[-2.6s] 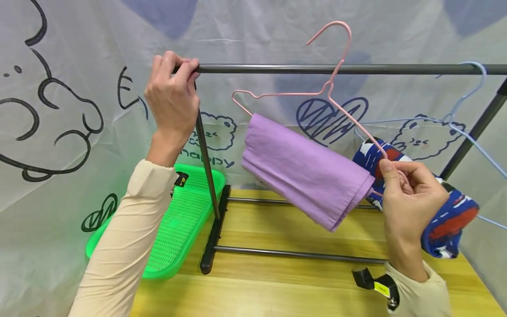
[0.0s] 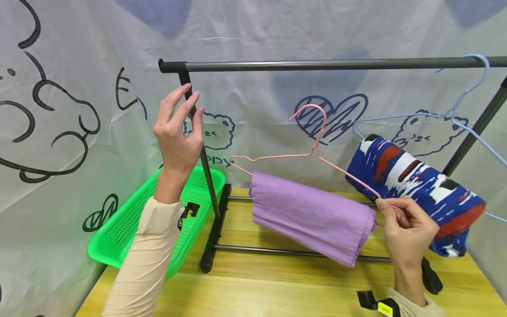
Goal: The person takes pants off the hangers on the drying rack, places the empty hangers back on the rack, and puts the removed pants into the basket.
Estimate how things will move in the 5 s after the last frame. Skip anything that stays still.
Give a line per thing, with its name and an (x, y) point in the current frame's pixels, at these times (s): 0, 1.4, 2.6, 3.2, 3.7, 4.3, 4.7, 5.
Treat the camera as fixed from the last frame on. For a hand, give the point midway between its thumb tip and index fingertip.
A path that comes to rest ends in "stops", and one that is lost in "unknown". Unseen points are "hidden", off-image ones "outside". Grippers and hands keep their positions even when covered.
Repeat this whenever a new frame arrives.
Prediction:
purple pants: (311, 217) (313, 214) (308, 222) (306, 227) (304, 230) (299, 227) (294, 224) (295, 224)
pink hanger: (317, 154) (320, 154) (306, 161) (294, 168) (290, 171) (293, 163) stops
left hand: (201, 101) (224, 168) (268, 194) (270, 200) (269, 204) (266, 204) (263, 201) (261, 201)
right hand: (375, 199) (377, 198) (368, 200) (363, 203) (360, 204) stops

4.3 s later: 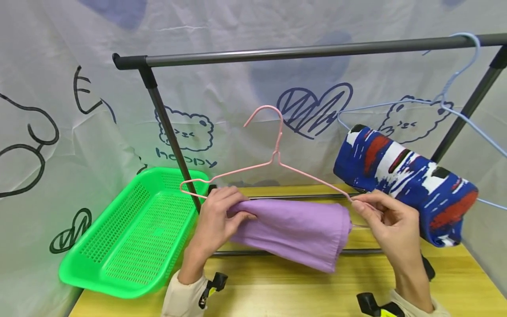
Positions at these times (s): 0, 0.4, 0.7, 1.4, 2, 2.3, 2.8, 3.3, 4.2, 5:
purple pants: (288, 231) (283, 227) (284, 228) (286, 228) (287, 227) (286, 228) (292, 231) (272, 229) (256, 224) (256, 224)
pink hanger: (277, 161) (276, 165) (274, 161) (270, 161) (256, 170) (262, 169) (271, 160) (299, 164) (340, 108) (335, 107)
left hand: (251, 208) (248, 204) (246, 205) (247, 200) (250, 199) (247, 201) (254, 209) (231, 200) (222, 194) (219, 192)
right hand: (348, 201) (345, 200) (347, 200) (348, 203) (335, 205) (343, 206) (346, 203) (372, 204) (413, 188) (398, 178)

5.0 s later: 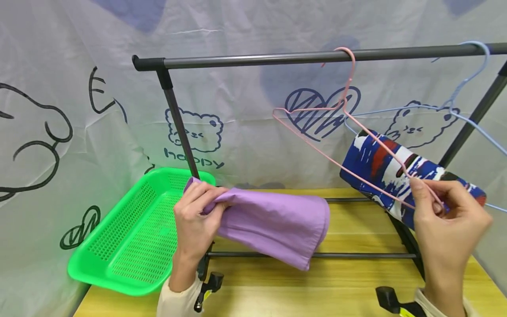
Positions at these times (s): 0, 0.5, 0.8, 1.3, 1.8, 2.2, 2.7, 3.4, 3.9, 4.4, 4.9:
purple pants: (265, 224) (265, 223) (265, 224) (269, 227) (268, 231) (272, 233) (278, 234) (230, 233) (172, 233) (131, 229) (129, 224)
left hand: (229, 191) (229, 192) (229, 192) (234, 194) (239, 196) (245, 201) (251, 216) (207, 228) (158, 230) (122, 232) (123, 231)
right hand: (407, 181) (410, 182) (406, 185) (324, 200) (296, 212) (299, 217) (305, 212) (261, 211) (210, 206) (174, 196) (159, 192)

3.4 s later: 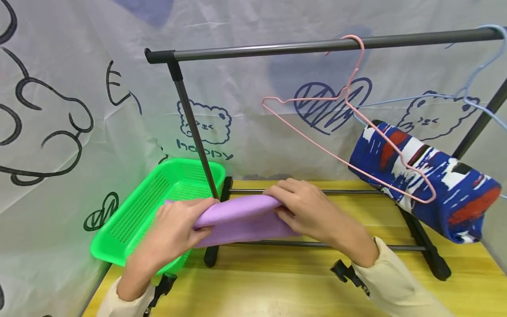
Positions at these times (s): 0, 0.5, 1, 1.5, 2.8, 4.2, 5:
purple pants: (236, 219) (181, 217) (145, 212) (144, 209) (168, 214) (169, 217) (169, 224)
left hand: (216, 215) (171, 216) (138, 217) (139, 216) (174, 227) (181, 225) (212, 191)
right hand: (267, 200) (219, 195) (185, 185) (171, 181) (185, 195) (195, 197) (239, 186)

